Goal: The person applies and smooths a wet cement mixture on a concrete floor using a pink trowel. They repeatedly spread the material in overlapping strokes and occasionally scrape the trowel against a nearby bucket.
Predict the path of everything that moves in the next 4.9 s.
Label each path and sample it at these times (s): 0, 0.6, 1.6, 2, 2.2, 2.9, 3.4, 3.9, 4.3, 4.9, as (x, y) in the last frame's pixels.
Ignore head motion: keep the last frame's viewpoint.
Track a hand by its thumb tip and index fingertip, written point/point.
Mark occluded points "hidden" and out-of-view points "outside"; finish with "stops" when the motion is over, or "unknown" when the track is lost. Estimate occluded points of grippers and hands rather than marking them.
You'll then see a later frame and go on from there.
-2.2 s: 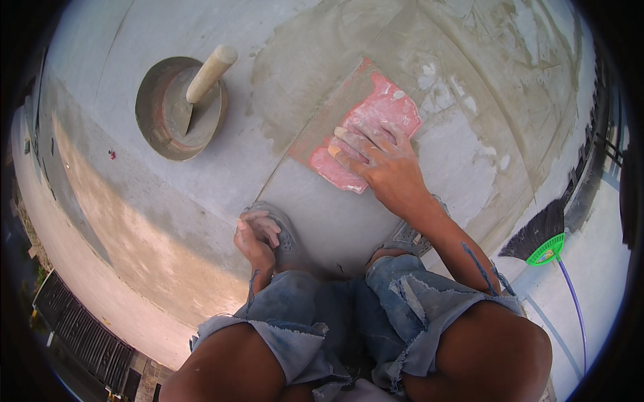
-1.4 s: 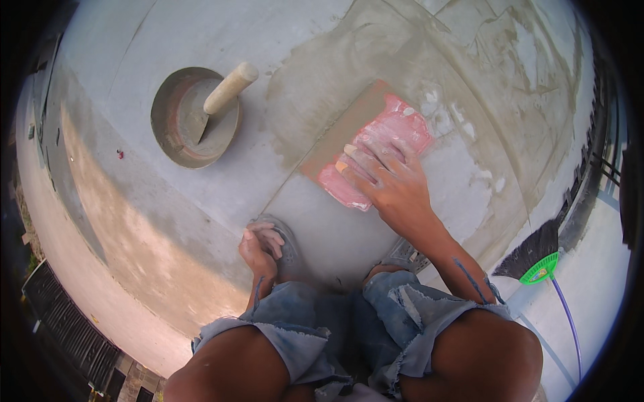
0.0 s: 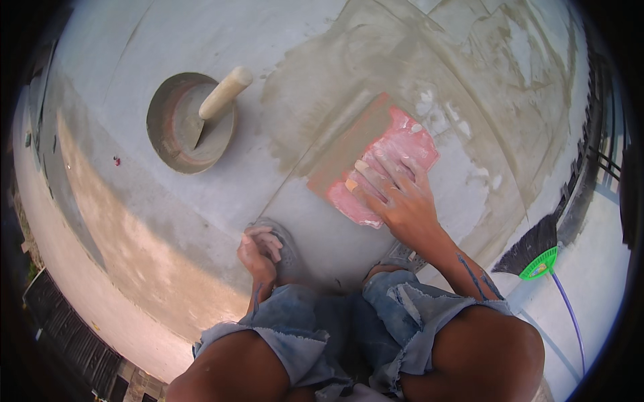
pink plastic cement scraper: (372, 159) (403, 161) (369, 153) (373, 157) (371, 157) (406, 132) (376, 127) (382, 146) (372, 134) (341, 156)
right hand: (378, 199)/(358, 187) (407, 200)/(391, 187) (374, 192)/(351, 173) (374, 198)/(357, 177) (366, 199)/(353, 176) (410, 178)/(391, 158) (375, 170)/(361, 153) (382, 185)/(365, 167) (374, 173)/(355, 150) (321, 171)/(318, 138)

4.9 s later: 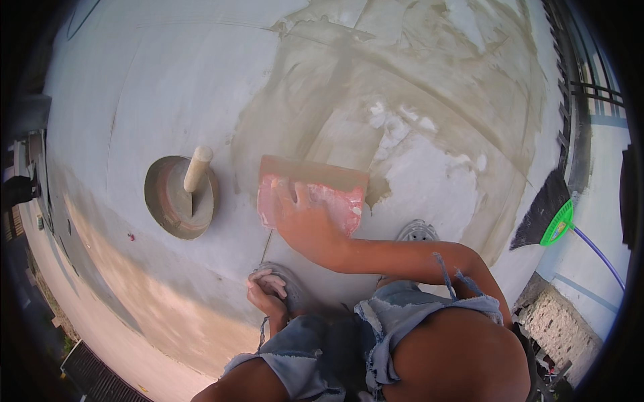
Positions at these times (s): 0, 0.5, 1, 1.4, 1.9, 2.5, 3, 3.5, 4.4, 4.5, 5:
pink plastic cement scraper: (313, 194) (319, 171) (336, 90) (342, 119) (329, 146) (315, 115) (301, 160) (313, 157) (292, 55) (296, 107) (303, 124)
right hand: (300, 212)/(288, 184) (302, 182)/(296, 155) (358, 112)/(345, 87) (359, 146)/(343, 114) (352, 173)/(329, 141) (338, 133)/(313, 110) (307, 174)/(281, 158) (312, 156)/(288, 145) (296, 72)/(299, 74) (288, 121)/(285, 116) (299, 145)/(278, 131)

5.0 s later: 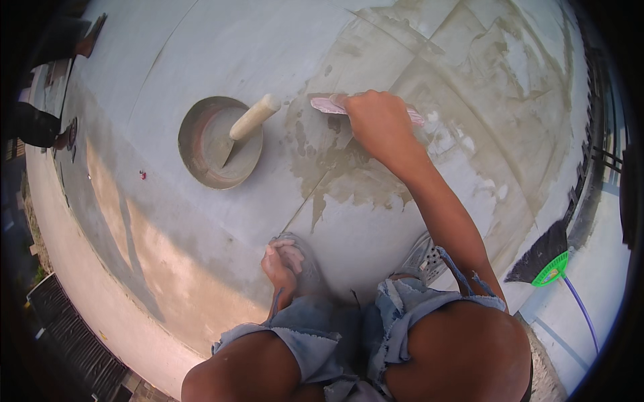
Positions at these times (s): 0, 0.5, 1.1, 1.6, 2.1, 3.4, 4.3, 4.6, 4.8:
pink plastic cement scraper: (366, 109) (380, 207) (372, 208) (361, 200) (359, 198) (356, 192) stops
left hand: (263, 248)/(289, 243) (264, 250)/(291, 246) (262, 253)/(291, 245) (258, 260)/(288, 244) (259, 259)/(289, 245) unknown
right hand: (357, 127)/(340, 108) (383, 238)/(361, 221) (377, 240)/(356, 228) (364, 233)/(343, 222) (361, 233)/(343, 219) (358, 228)/(342, 216) stops

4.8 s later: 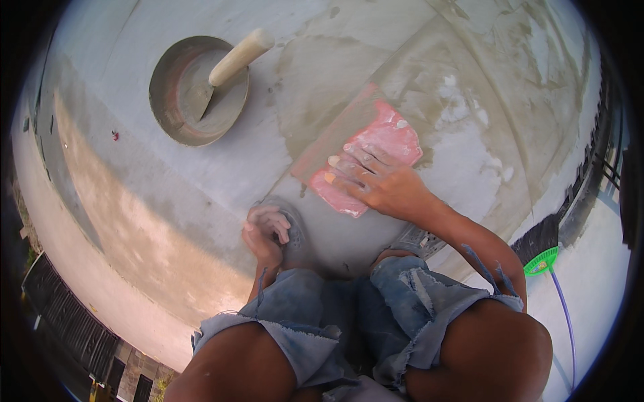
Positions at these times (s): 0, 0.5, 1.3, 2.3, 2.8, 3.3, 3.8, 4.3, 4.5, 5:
pink plastic cement scraper: (357, 150) (357, 150) (356, 150) (358, 150) (356, 150) (356, 149) (356, 148) (356, 148) (356, 148) (377, 160)

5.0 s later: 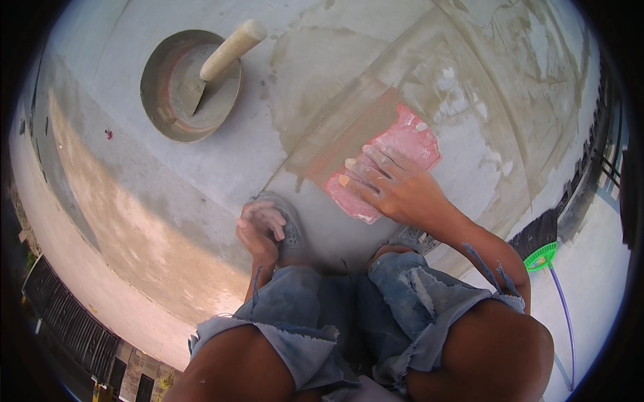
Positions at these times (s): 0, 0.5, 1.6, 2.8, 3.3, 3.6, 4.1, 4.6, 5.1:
pink plastic cement scraper: (373, 154) (370, 166) (385, 165) (367, 148) (366, 149) (359, 143) (338, 145) (406, 126) (416, 97)
right hand: (371, 195)/(353, 179) (368, 206)/(349, 187) (384, 205)/(365, 185) (362, 191)/(343, 176) (360, 192)/(343, 177) (356, 187)/(340, 170) (351, 158)/(353, 150) (418, 119)/(417, 109) (425, 85)/(429, 70)

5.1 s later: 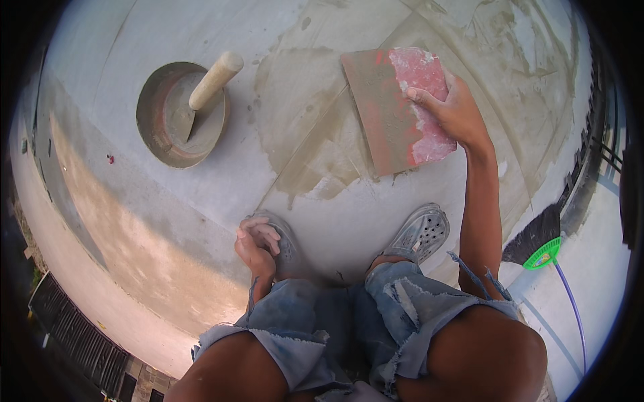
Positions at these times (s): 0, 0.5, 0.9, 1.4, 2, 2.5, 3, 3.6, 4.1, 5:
pink plastic cement scraper: (399, 109) (385, 111) (432, 95) (419, 97) (422, 93) (417, 99) (452, 91) (393, 113) (402, 186) (354, 150)
left hand: (232, 231)/(262, 221) (233, 231)/(262, 220) (234, 231)/(264, 220) (231, 232)/(262, 221) (232, 232)/(262, 220) (230, 232)/(262, 220) (232, 231)/(262, 220) (234, 229)/(264, 219) (233, 229)/(265, 219) (255, 215)/(273, 214)
right hand: (407, 97)/(411, 80) (397, 95)/(413, 77) (446, 76)/(448, 65) (436, 76)/(439, 66) (437, 73)/(439, 60) (432, 77)/(435, 61) (464, 75)/(467, 66) (411, 96)/(423, 85) (420, 195)/(429, 179) (373, 161)/(373, 146)

